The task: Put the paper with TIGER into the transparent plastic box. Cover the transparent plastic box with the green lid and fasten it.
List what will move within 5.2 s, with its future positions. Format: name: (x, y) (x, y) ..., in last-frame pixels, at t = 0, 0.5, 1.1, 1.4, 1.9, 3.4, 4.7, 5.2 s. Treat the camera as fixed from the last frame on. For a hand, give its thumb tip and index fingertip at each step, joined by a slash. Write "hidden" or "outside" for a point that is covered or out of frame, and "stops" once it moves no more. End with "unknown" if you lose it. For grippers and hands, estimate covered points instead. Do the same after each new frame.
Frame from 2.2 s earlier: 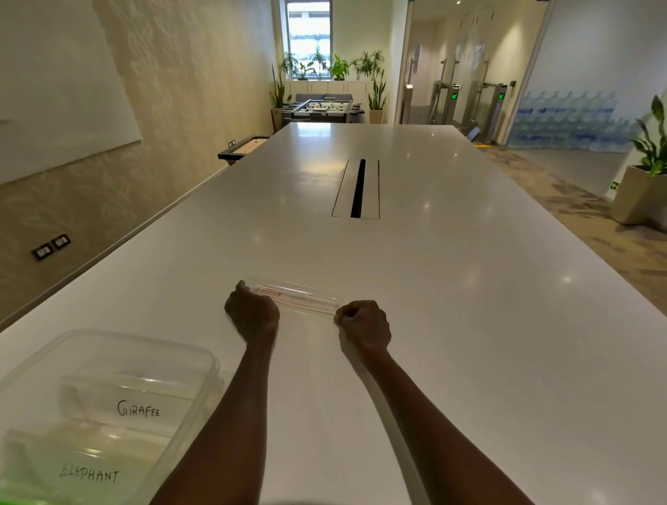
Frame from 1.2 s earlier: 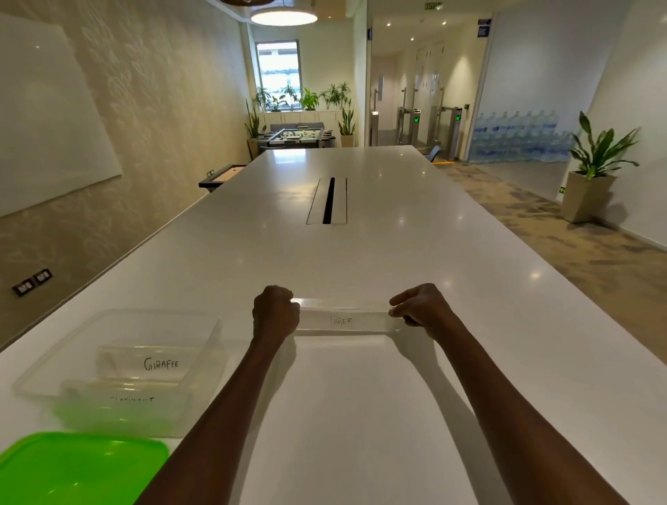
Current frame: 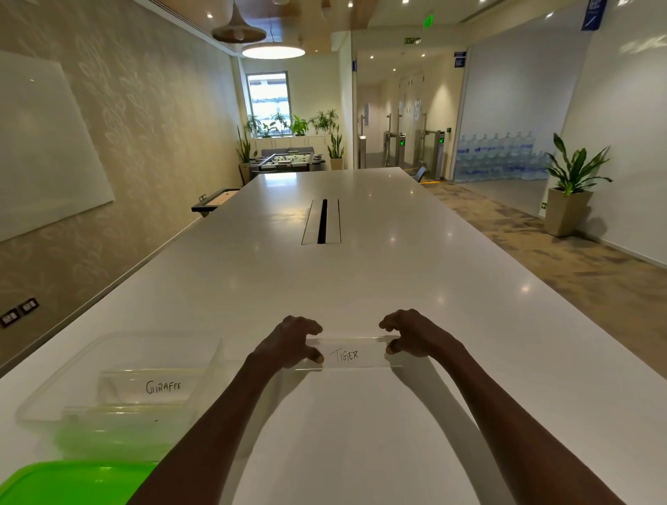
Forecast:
clear TIGER name card: (346, 354) (346, 355) (337, 330) (280, 310) (131, 337) (155, 385) (331, 357) (331, 357)
transparent plastic box: (125, 396) (125, 396) (125, 396) (125, 396) (125, 396) (125, 396) (118, 408) (143, 392)
left hand: (320, 359)/(318, 331) (311, 359)/(308, 351) (296, 332)/(303, 315) (229, 313)/(243, 293) (81, 339)/(104, 316) (111, 384)/(134, 366) (61, 367)/(68, 365) (87, 347)/(90, 344)
right hand: (391, 351)/(384, 325) (394, 357)/(383, 343) (380, 334)/(372, 319) (324, 315)/(321, 296) (184, 331)/(189, 307) (202, 384)/(196, 367) (207, 364)/(204, 376) (237, 345)/(242, 365)

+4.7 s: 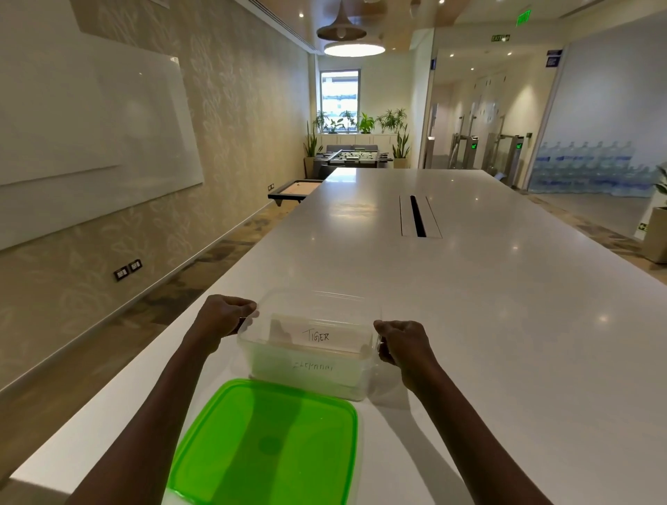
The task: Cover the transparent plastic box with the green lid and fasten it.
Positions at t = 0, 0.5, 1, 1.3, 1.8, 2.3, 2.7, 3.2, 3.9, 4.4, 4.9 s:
transparent plastic box: (311, 346) (340, 336) (461, 336) (508, 343) (520, 344) (524, 357) stops
green plastic lid: (269, 446) (269, 446) (269, 446) (269, 446) (269, 446) (269, 446) (269, 446) (269, 446) (286, 450) (336, 350) (439, 254)
left hand: (254, 307)/(256, 307) (279, 293)/(278, 292) (383, 294)/(377, 294) (423, 304)/(419, 303) (431, 309)/(428, 308) (409, 302)/(405, 304) (334, 308)/(328, 304) (256, 363)/(237, 349) (232, 383)/(230, 376) (258, 283)/(254, 278) (316, 227)/(322, 235)
right hand: (377, 323)/(372, 334) (408, 310)/(407, 329) (526, 307)/(519, 320) (562, 318)/(557, 326) (567, 324)/(561, 333) (568, 297)/(574, 302) (490, 281)/(491, 271) (385, 348)/(384, 339) (360, 412)/(366, 413) (390, 332)/(404, 331) (492, 235)/(502, 230)

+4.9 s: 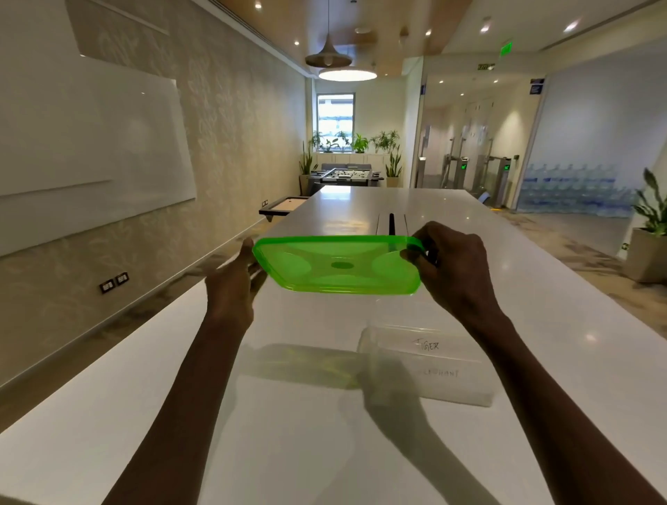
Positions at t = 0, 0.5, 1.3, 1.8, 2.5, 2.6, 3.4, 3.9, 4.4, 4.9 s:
green plastic lid: (340, 264) (428, 275) (443, 326) (449, 324) (453, 325) (454, 325) (451, 323) stops
left hand: (253, 241)/(260, 248) (348, 282)/(351, 279) (377, 317)/(367, 306) (374, 311)/(368, 301) (384, 313)/(372, 306) (389, 313)/(376, 310) (373, 311)/(370, 308) (374, 326)/(371, 329) (373, 327)/(370, 332) (373, 324)/(362, 306)
right hand: (403, 250)/(413, 245) (501, 287)/(495, 259) (492, 357)/(504, 339) (494, 359)/(505, 341) (499, 355)/(508, 342) (502, 352)/(510, 342) (472, 356)/(491, 337) (465, 365)/(476, 335) (465, 363)/(477, 343) (501, 338)/(502, 338)

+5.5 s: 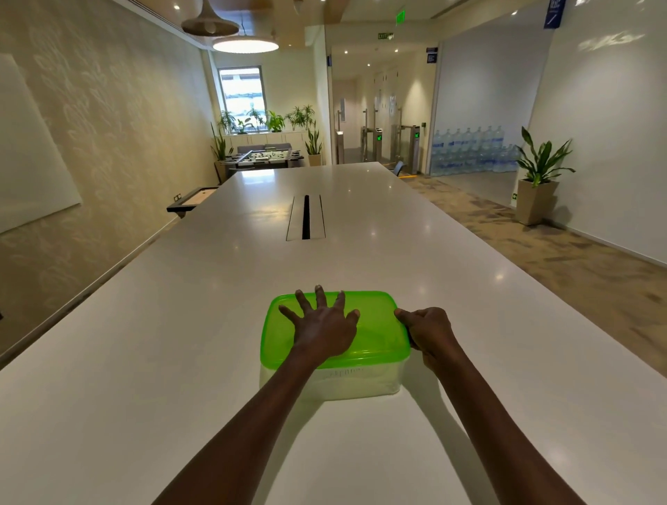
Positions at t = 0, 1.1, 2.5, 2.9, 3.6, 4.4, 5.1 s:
left hand: (356, 309)/(339, 288) (330, 306)/(319, 289) (280, 311)/(270, 307) (279, 306)/(277, 309) (272, 344)/(265, 356) (273, 344)/(264, 361) (385, 340)/(387, 316)
right hand: (395, 312)/(400, 326) (348, 285)/(360, 289) (275, 298)/(291, 300) (289, 312)/(288, 304) (280, 381)/(275, 370) (292, 384)/(278, 366) (415, 362)/(397, 343)

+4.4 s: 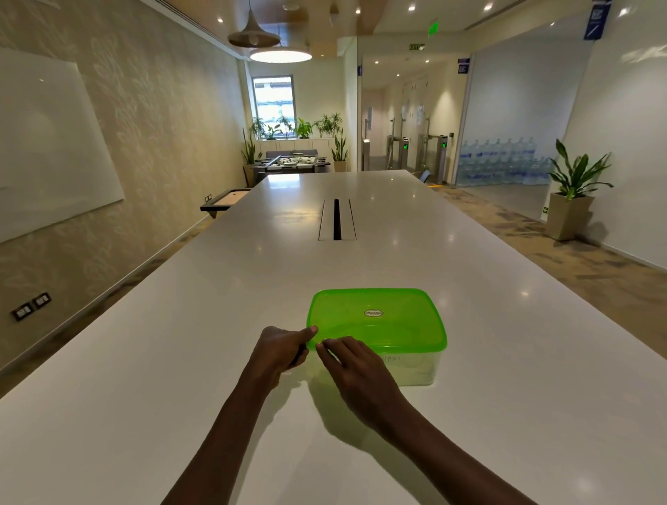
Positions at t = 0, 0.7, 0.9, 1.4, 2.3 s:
left hand: (318, 328)/(308, 343) (423, 331)/(425, 310) (422, 332)/(427, 309) (386, 304)/(366, 283) (360, 302)/(340, 283)
right hand: (337, 364)/(323, 347) (451, 355)/(434, 335) (456, 348)/(434, 336) (408, 306)/(415, 287) (375, 303)/(396, 281)

